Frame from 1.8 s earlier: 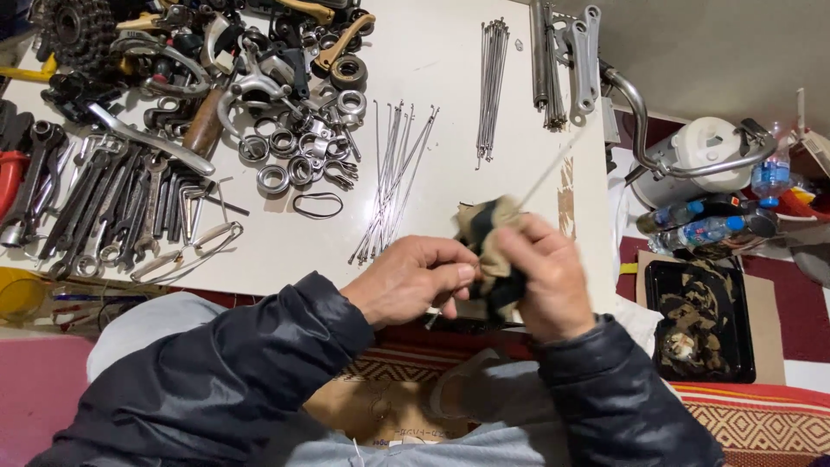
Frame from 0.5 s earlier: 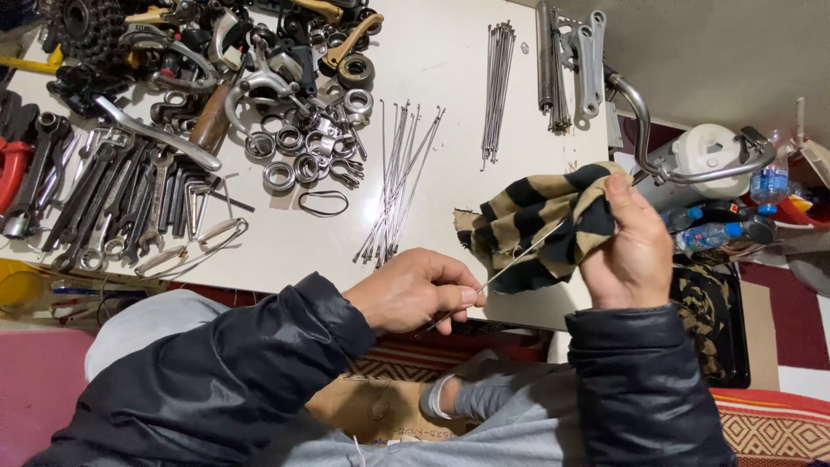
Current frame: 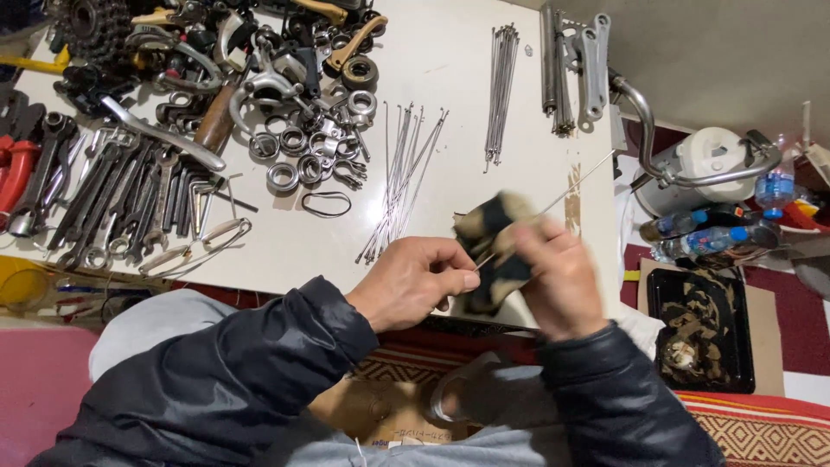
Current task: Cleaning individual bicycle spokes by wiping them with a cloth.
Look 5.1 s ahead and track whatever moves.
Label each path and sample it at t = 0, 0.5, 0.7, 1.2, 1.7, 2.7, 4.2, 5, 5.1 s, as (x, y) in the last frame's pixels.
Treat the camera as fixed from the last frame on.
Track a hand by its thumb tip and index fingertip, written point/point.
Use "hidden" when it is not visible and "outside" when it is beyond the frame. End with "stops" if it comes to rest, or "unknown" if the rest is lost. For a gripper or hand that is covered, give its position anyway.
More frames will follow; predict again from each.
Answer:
thin metal bicycle spoke: (525, 226) (524, 248) (524, 219) (530, 250) (520, 267) (521, 225) (515, 266) (499, 273) (496, 277)
black and tan striped cloth: (495, 249) (522, 240) (488, 262) (534, 233) (545, 228) (492, 261) (539, 226) (529, 234) (530, 236)
left hand: (468, 279)/(471, 278) (480, 289)/(482, 287) (473, 274)/(471, 267) (482, 292)/(491, 296) (480, 300)/(491, 303) (476, 280)/(480, 278) (482, 308)/(481, 310) (467, 308)/(469, 307) (465, 308)/(466, 309)
right hand: (519, 224)/(516, 236) (579, 187)/(569, 205) (500, 227)/(497, 244) (590, 163)/(577, 188) (627, 156)/(606, 183) (498, 227)/(497, 244) (602, 182)/(596, 186) (596, 191)/(591, 200) (597, 192)/(592, 196)

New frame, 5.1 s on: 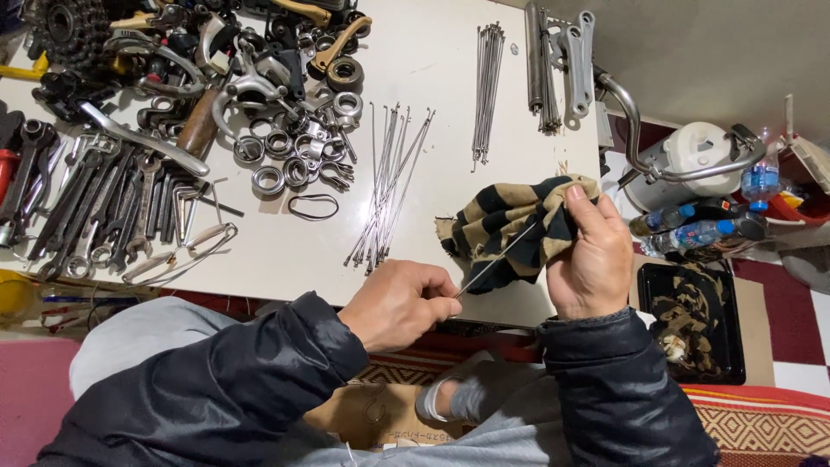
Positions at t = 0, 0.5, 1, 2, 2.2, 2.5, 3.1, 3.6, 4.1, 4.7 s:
thin metal bicycle spoke: (482, 272) (472, 263) (467, 276) (462, 311) (452, 292) (460, 306) (461, 294) (496, 260) (490, 246) (481, 223)
black and tan striped cloth: (515, 230) (510, 232) (512, 234) (490, 245) (473, 254) (491, 237) (487, 245) (513, 234) (491, 238) (463, 254)
left hand: (453, 305)/(454, 305) (464, 274)/(468, 273) (461, 285)/(465, 284) (470, 305)/(471, 303) (460, 286)/(461, 281) (468, 302)/(472, 301) (461, 298)/(468, 298) (450, 306)/(459, 301) (458, 288)/(465, 289) (454, 274)/(455, 275)
right hand: (579, 183)/(575, 188) (563, 188)/(560, 191) (559, 186)/(549, 181) (522, 203)/(521, 218) (493, 220)/(492, 234) (534, 200)/(537, 207) (521, 207)/(526, 215) (579, 199)/(564, 180) (526, 200)/(529, 212) (478, 228)/(480, 239)

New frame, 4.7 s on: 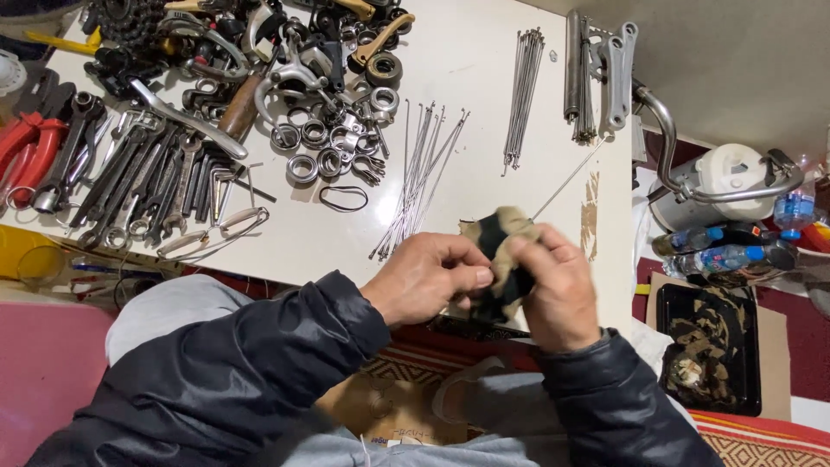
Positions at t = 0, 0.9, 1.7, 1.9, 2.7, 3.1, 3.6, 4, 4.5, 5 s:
thin metal bicycle spoke: (521, 230) (521, 269) (533, 274) (536, 257) (516, 234) (525, 274) (520, 266) (507, 275) (517, 254) (526, 261)
black and tan striped cloth: (499, 259) (540, 235) (557, 240) (538, 247) (498, 262) (548, 235) (526, 242) (535, 240) (505, 252) (538, 239)
left hand: (488, 278)/(488, 279) (493, 309)/(493, 315) (498, 312)/(500, 318) (497, 294)/(504, 300) (483, 281)/(478, 275) (491, 312)/(493, 318) (490, 304)/(498, 310) (485, 307)/(482, 303) (487, 299)/(492, 305) (481, 300)/(489, 300)
right hand: (518, 235)/(518, 245) (602, 200)/(583, 183) (629, 192)/(626, 203) (580, 204)/(574, 216) (506, 237)/(506, 246) (619, 193)/(611, 197) (566, 198)/(564, 200) (586, 204)/(570, 202) (546, 222)/(533, 219) (604, 200)/(578, 187)

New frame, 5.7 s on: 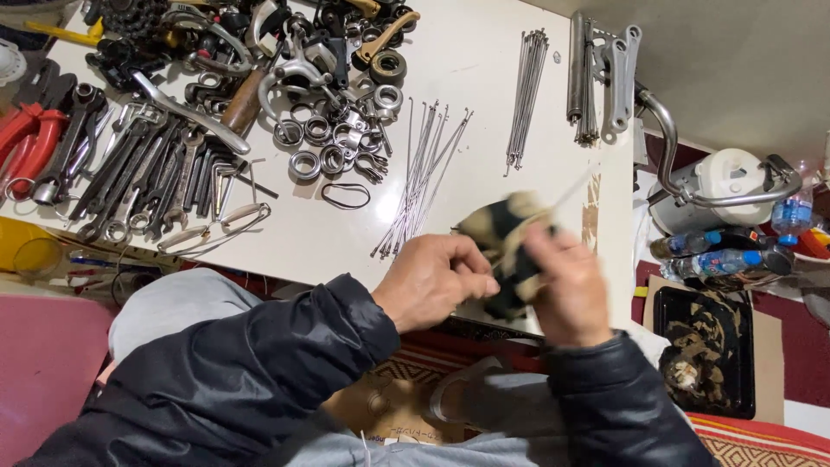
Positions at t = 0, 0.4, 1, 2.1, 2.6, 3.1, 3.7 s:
thin metal bicycle spoke: (515, 243) (535, 269) (540, 260) (529, 231) (528, 236) (507, 256) (551, 228)
black and tan striped cloth: (506, 252) (546, 238) (557, 231) (505, 259) (505, 258) (501, 271) (521, 264)
left hand: (490, 285)/(485, 278) (487, 314)/(494, 320) (486, 317)/(477, 307) (486, 282)/(488, 281) (489, 282)/(492, 286) (477, 222)/(494, 201) (473, 228)/(474, 230)
right hand: (540, 226)/(530, 240) (628, 198)/(610, 189) (650, 189)/(630, 196) (524, 226)/(524, 242) (528, 230)/(528, 254) (509, 250)/(509, 274) (577, 213)/(544, 209)

